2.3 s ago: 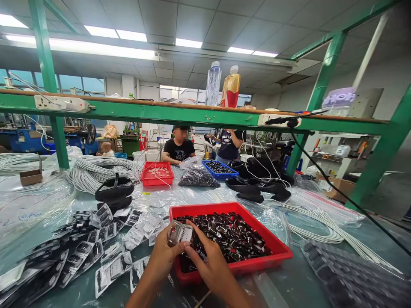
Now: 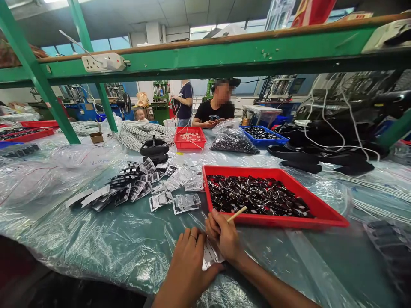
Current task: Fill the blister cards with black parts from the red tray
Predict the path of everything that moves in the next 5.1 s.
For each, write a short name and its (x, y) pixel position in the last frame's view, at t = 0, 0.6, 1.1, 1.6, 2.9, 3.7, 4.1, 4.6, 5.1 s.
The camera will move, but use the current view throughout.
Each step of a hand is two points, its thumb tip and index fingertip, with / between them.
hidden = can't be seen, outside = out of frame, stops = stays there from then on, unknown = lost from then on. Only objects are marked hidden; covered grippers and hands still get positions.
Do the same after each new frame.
thin wooden stick: (232, 217) (235, 218) (215, 215) (231, 224) (203, 235) stops
blister card: (211, 254) (205, 256) (203, 258) (203, 255) (195, 215) (222, 186) (221, 186) (219, 186) (217, 184)
left hand: (217, 264)/(207, 236) (210, 270)/(203, 239) (209, 265)/(202, 242) (203, 272)/(199, 243) (187, 221)/(183, 204) (223, 186)/(219, 179) (226, 187)/(225, 182) (227, 186)/(228, 190) (216, 179)/(216, 175)
right hand: (213, 205)/(220, 229) (216, 205)/(222, 232) (194, 216)/(207, 239) (210, 211)/(217, 239) unknown

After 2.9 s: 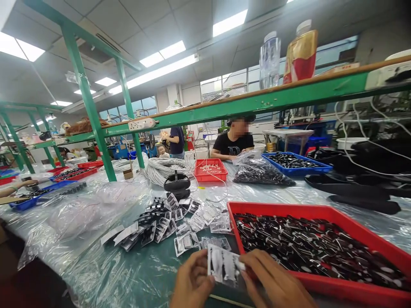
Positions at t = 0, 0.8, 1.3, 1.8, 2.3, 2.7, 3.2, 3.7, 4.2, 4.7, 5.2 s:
thin wooden stick: (225, 300) (225, 300) (225, 300) (225, 300) (225, 300) (225, 300) (225, 300) (225, 300) (266, 293) (268, 272) (250, 257)
blister card: (225, 266) (252, 230) (250, 230) (248, 230) (245, 228) (240, 229) (210, 214) hidden hidden hidden hidden
blister card: hidden hidden hidden hidden hidden hidden hidden hidden (166, 225) outside outside
left hand: (216, 274)/(210, 251) (252, 231)/(247, 221) (256, 232)/(255, 226) (256, 231)/(259, 236) (243, 221)/(243, 217) (254, 236)/(244, 222) (213, 218)/(203, 203) (160, 229)/(162, 226) (164, 226)/(166, 229) outside/(239, 295) outside/(237, 304)

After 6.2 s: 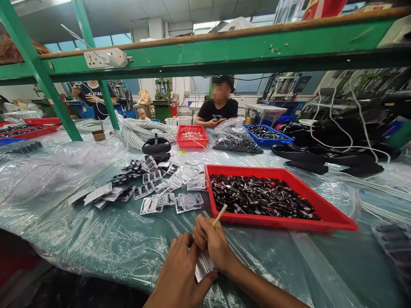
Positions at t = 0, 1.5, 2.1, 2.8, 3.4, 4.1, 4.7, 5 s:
thin wooden stick: (217, 219) (205, 234) (212, 240) (220, 262) hidden hidden hidden hidden
blister card: (204, 266) hidden (189, 226) (233, 202) (230, 190) (224, 190) (229, 194) (219, 186)
right hand: (199, 213)/(207, 238) (186, 238)/(199, 253) (223, 242)/(211, 238) (242, 190)/(236, 187) (233, 189)/(229, 180) (241, 186)/(238, 182) (233, 188)/(229, 191) (243, 185)/(243, 177)

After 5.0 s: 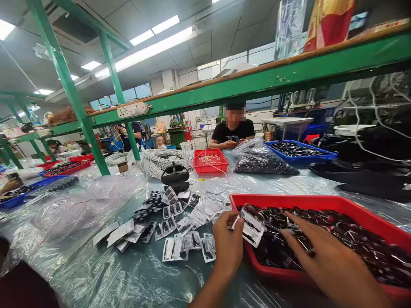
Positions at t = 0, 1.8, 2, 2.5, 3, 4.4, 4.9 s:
thin wooden stick: hidden outside (244, 272) (294, 257) (285, 276) hidden hidden
blister card: hidden hidden hidden (147, 241) outside hidden hidden
left hand: (241, 218)/(241, 214) (159, 228)/(163, 228) (162, 235)/(164, 231) (139, 234)/(143, 230) outside/(240, 302) unknown
right hand: (284, 229)/(280, 215) outside (260, 289)/(261, 300) (273, 259)/(265, 286) (276, 255)/(275, 303) unknown

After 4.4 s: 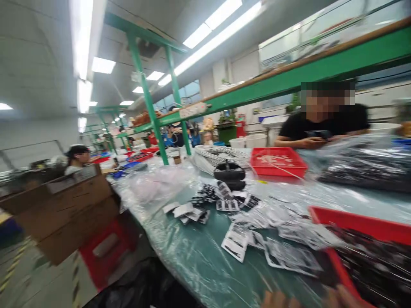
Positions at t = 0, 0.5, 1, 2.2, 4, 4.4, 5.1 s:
thin wooden stick: hidden hidden outside (341, 299) outside stops
blister card: hidden hidden outside outside hidden (374, 238) (375, 253)

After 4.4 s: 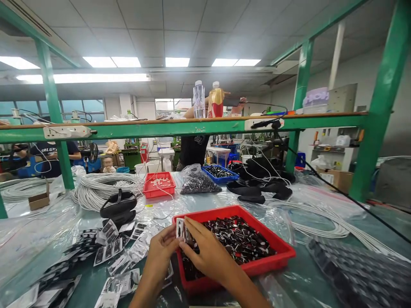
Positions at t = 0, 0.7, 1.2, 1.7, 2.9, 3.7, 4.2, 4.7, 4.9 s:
thin wooden stick: (209, 303) (209, 303) (209, 303) (209, 303) (209, 303) (209, 303) (219, 291) (179, 266) (175, 262)
blister card: (183, 230) (187, 241) (182, 245) (180, 243) (170, 236) (181, 230) stops
blister card: hidden hidden hidden hidden hidden (123, 272) outside outside outside
left hand: (186, 239)/(182, 225) (181, 240)/(182, 231) (183, 241)/(186, 234) (181, 239)/(178, 239) (169, 239)/(162, 225) (109, 273)/(117, 276) outside outside outside
right hand: (183, 244)/(181, 222) (194, 245)/(191, 223) (185, 252)/(183, 233) (195, 240)/(191, 238) (199, 236)/(194, 219) unknown

